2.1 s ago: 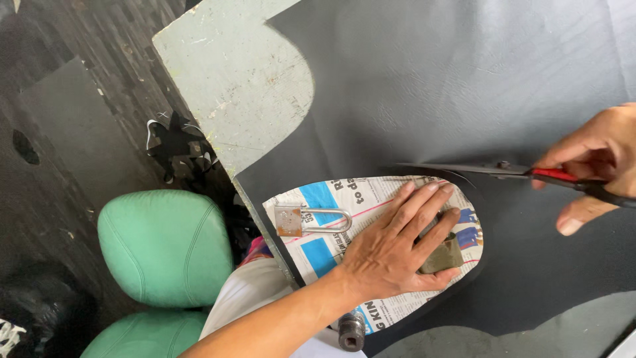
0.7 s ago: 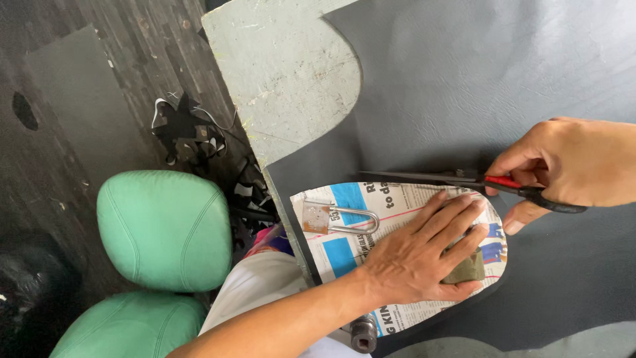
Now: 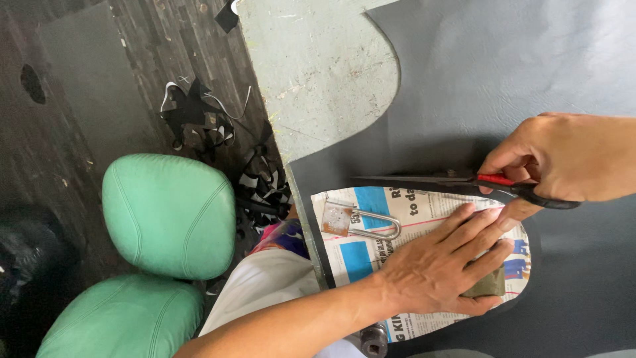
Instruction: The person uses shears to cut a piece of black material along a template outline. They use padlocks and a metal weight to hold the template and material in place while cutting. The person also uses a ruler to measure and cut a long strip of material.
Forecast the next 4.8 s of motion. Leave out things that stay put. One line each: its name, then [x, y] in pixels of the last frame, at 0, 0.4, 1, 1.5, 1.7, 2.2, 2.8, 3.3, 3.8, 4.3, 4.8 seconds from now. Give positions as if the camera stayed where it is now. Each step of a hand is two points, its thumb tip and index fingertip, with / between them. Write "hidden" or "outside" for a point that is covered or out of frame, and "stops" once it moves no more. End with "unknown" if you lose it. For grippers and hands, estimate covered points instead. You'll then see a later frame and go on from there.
red and black handled shears: [472, 182] [455, 175] [431, 173] [402, 174] [393, 172] [383, 175] outside outside outside outside outside
small black material scrap: hidden hidden hidden hidden hidden hidden outside outside outside [245, 206] hidden
left hand: [498, 302]/[504, 242] [497, 299]/[505, 239] [501, 295]/[506, 237] [499, 298]/[508, 241] [503, 298]/[509, 240] [504, 295]/[509, 235] [494, 335]/[514, 297] outside outside [237, 208]/[240, 185] [367, 268]/[394, 241]
right hand: [504, 224]/[496, 198] [507, 190]/[475, 178] [488, 173]/[463, 177] [456, 186]/[437, 176] [438, 203]/[426, 177] [442, 186]/[414, 170] outside outside outside outside outside

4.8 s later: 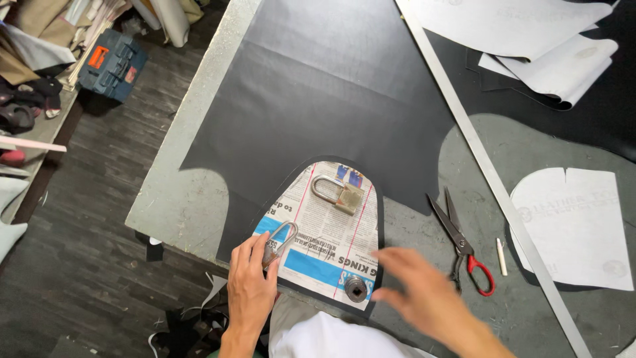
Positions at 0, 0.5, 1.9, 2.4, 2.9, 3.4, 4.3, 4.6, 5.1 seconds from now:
newspaper template: [320, 234] [320, 234] [307, 155] [385, 111] [378, 127] stops
silver padlock: [277, 246] [389, 262] hidden [404, 278] stops
metal socket weight: [356, 289] [440, 239] [481, 236] stops
rounded black material piece with white backing: hidden hidden [314, 258] [302, 242] [288, 253] [269, 265] [275, 273] [275, 273] [282, 273]
left hand: [278, 262]/[266, 234] [390, 278]/[386, 249] [266, 154]/[249, 136] [351, 162]/[317, 125] [258, 296]/[256, 252] [235, 273]/[217, 254] [239, 281]/[224, 252] stops
right hand: [382, 294]/[379, 252] [428, 253]/[442, 230] [396, 247]/[387, 219] [338, 278]/[337, 249] [287, 278]/[301, 266] [266, 319]/[266, 283] [277, 326]/[272, 301] [276, 322]/[272, 300] [371, 328]/[363, 291]

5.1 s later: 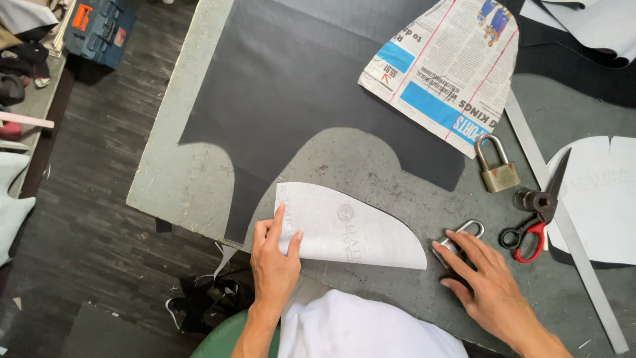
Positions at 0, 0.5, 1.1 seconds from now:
silver padlock: [457, 241] [457, 228] [317, 219]
right hand: [443, 282]/[436, 245] [445, 248]/[447, 214] [314, 235]/[311, 202]

